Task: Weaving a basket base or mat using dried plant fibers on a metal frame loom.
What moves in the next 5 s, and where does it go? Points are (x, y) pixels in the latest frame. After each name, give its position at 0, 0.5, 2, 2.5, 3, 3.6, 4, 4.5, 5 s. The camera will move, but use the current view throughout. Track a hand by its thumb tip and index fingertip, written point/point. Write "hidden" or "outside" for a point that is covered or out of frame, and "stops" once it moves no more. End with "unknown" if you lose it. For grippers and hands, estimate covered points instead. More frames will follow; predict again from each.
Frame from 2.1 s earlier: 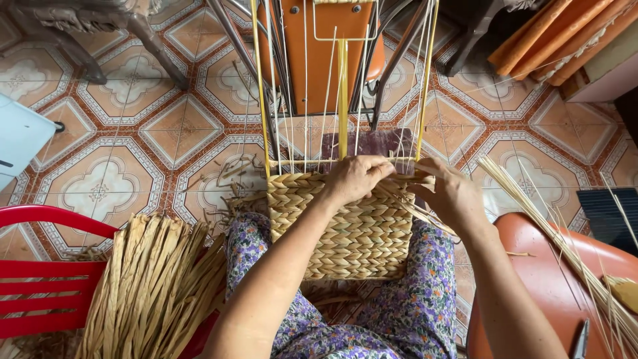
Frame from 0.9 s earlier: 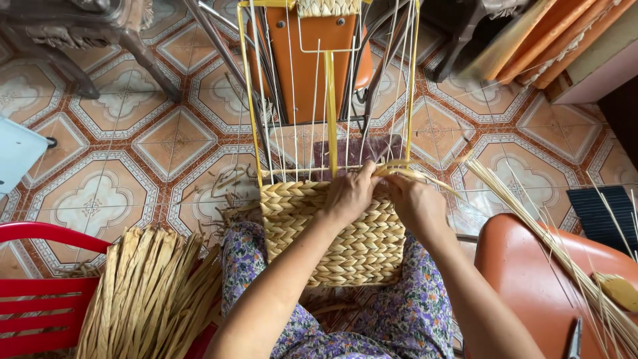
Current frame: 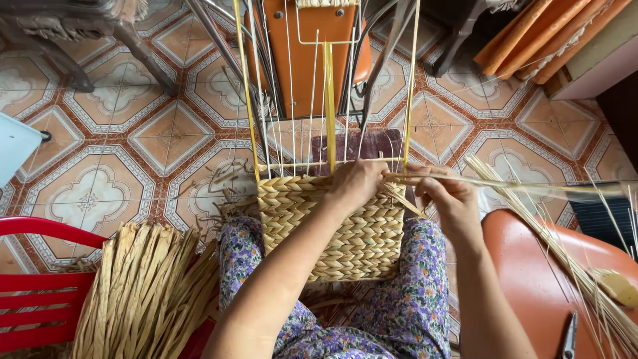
dried fiber weaving strand: (429, 178) (405, 183) (448, 147) (421, 212) (417, 185) (453, 163) (422, 149) (424, 162) (405, 164)
left hand: (380, 174)/(381, 178) (380, 165)/(382, 167) (390, 168)/(390, 168) (401, 175)/(401, 177) (384, 174)/(387, 165) (404, 179)/(393, 183) (396, 181)/(391, 180) (392, 173)/(389, 179) (375, 161)/(379, 154)
right hand: (427, 181)/(421, 175) (423, 189)/(429, 185) (436, 169)/(429, 169) (413, 185)/(414, 174) (437, 198)/(443, 186) (428, 176)/(437, 178) (406, 176)/(405, 172) (407, 169)/(400, 169) (421, 165)/(416, 170)

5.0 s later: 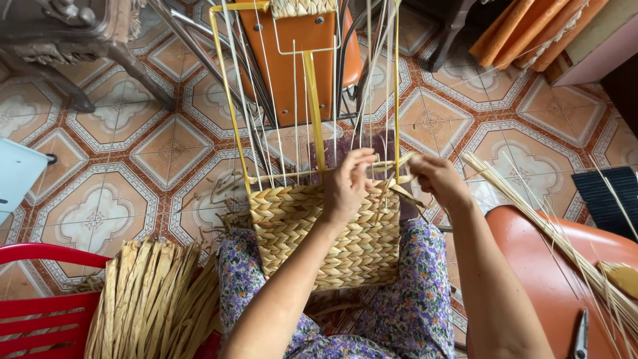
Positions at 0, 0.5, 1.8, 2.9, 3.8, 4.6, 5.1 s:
dried fiber weaving strand: (399, 163) (420, 172) (384, 202) (406, 192) (391, 184) (404, 139) (374, 194)
left hand: (366, 162)/(370, 155) (347, 165)/(351, 162) (397, 174)/(396, 175) (385, 165)/(380, 163) (380, 212)/(379, 202) (376, 181)/(372, 168) (377, 191)/(373, 190)
right hand: (415, 162)/(410, 167) (445, 151)/(437, 157) (405, 175)/(403, 169) (394, 180)/(391, 164) (398, 182)/(403, 170) (360, 165)/(356, 158) (390, 182)/(387, 161)

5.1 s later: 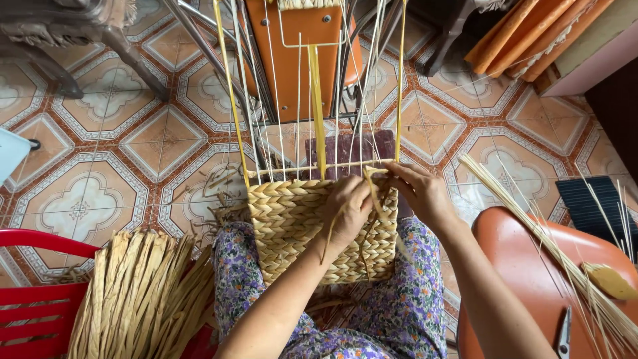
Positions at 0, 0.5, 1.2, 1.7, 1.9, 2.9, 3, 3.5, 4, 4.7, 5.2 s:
dried fiber weaving strand: (374, 194) (399, 189) (409, 155) (391, 154) (355, 176) (351, 181) (346, 188) (402, 168) (368, 197) (365, 191) (365, 191)
left hand: (376, 191)/(373, 191) (379, 171)/(375, 183) (382, 170)/(377, 142) (368, 179)/(366, 165) (331, 177)/(331, 184) (362, 176)/(361, 179) (355, 161)/(364, 169) (383, 172)/(374, 178) (350, 178)/(349, 175) (170, 223)/(166, 214) (167, 275)/(162, 274)
right hand: (391, 183)/(388, 162) (391, 171)/(392, 169) (384, 174)/(380, 166) (387, 173)/(385, 167) (388, 166)/(389, 168) (377, 178)/(374, 169) (378, 174)/(377, 169) (382, 170)/(382, 167) (379, 176)/(377, 169) (401, 178)/(406, 160) (402, 204)/(399, 194)

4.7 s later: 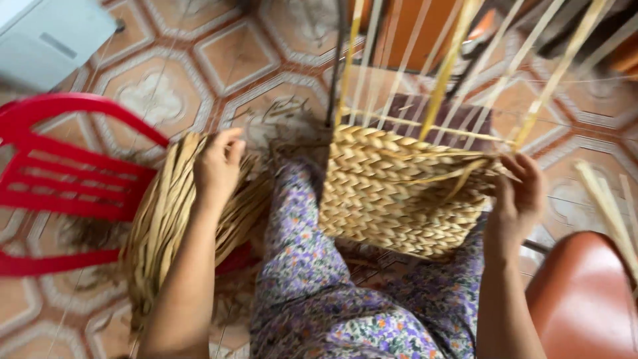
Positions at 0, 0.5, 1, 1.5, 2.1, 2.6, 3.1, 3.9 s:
metal frame with woven fiber panel: (409, 175) (409, 175) (409, 175) (409, 175) (393, 176) (397, 177) stops
dried fiber strand: hidden (202, 195) (210, 138) (393, 190) (402, 170) (393, 173) (370, 176) (451, 126)
left hand: (242, 144)/(241, 134) (217, 193)/(214, 190) (217, 147)/(222, 144) (441, 211)/(447, 198) (472, 164)/(466, 162) (466, 155)/(459, 159) (442, 167)/(443, 168) (486, 147)/(472, 147)
right hand: (498, 175)/(513, 156) (482, 202)/(484, 191) (486, 205)/(486, 197) (456, 213)/(456, 206) (485, 176)/(485, 175) (485, 169)/(487, 167) (497, 159)/(492, 154) (476, 157)/(477, 152)

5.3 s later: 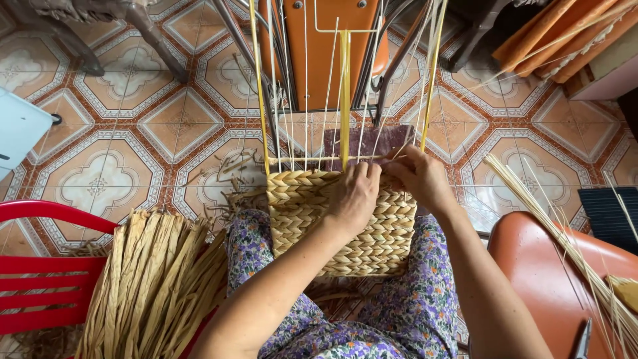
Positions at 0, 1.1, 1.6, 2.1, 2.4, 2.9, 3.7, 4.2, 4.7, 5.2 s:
dried fiber strand: (344, 179) (360, 138) (355, 163) (291, 191) (301, 175) (293, 177) (331, 172) (342, 199) (326, 210) (326, 210)
left hand: (366, 176)/(370, 170) (378, 148)/(377, 149) (381, 142)/(378, 144) (371, 174)/(366, 151) (348, 173)/(339, 170) (352, 177)/(349, 180) (365, 190)/(361, 174) (331, 181)/(328, 180) (154, 239)/(152, 235) (186, 238)/(188, 240)
right hand: (392, 165)/(394, 161) (384, 162)/(384, 158) (385, 162)/(386, 163) (378, 168)/(371, 160) (375, 161)/(377, 157) (366, 177)/(362, 166) (365, 170)/(363, 166) (370, 168)/(371, 167) (404, 202)/(400, 199) (400, 211)/(396, 207)

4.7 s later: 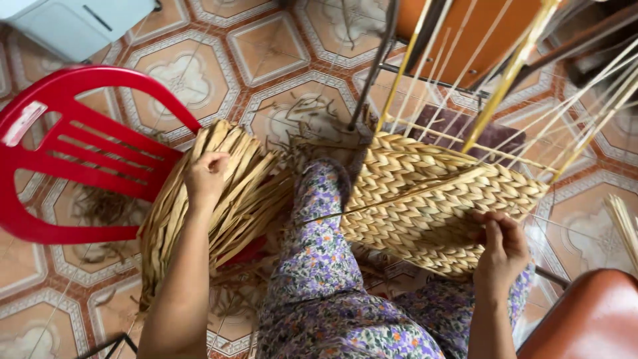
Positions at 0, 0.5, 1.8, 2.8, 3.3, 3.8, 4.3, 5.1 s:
metal frame with woven fiber panel: (444, 186) (444, 186) (436, 193) (431, 193) (439, 192) (435, 192) (435, 191) (431, 195)
dried fiber strand: hidden (252, 162) (372, 177) (360, 172) (344, 178) (357, 167) (405, 206) (396, 213)
left hand: (228, 158)/(226, 154) (251, 168)/(251, 171) (472, 171)/(468, 166) (439, 182)/(449, 163) (465, 160)/(442, 153) (436, 164)/(444, 153) (441, 162)/(440, 165) (432, 160)/(426, 170)
right hand: (493, 219)/(490, 214) (481, 226)/(478, 220) (483, 173)/(486, 170) (482, 157)/(489, 152) (461, 164)/(469, 158) (468, 164)/(474, 161) (466, 179)/(465, 165) (462, 163)/(462, 164)

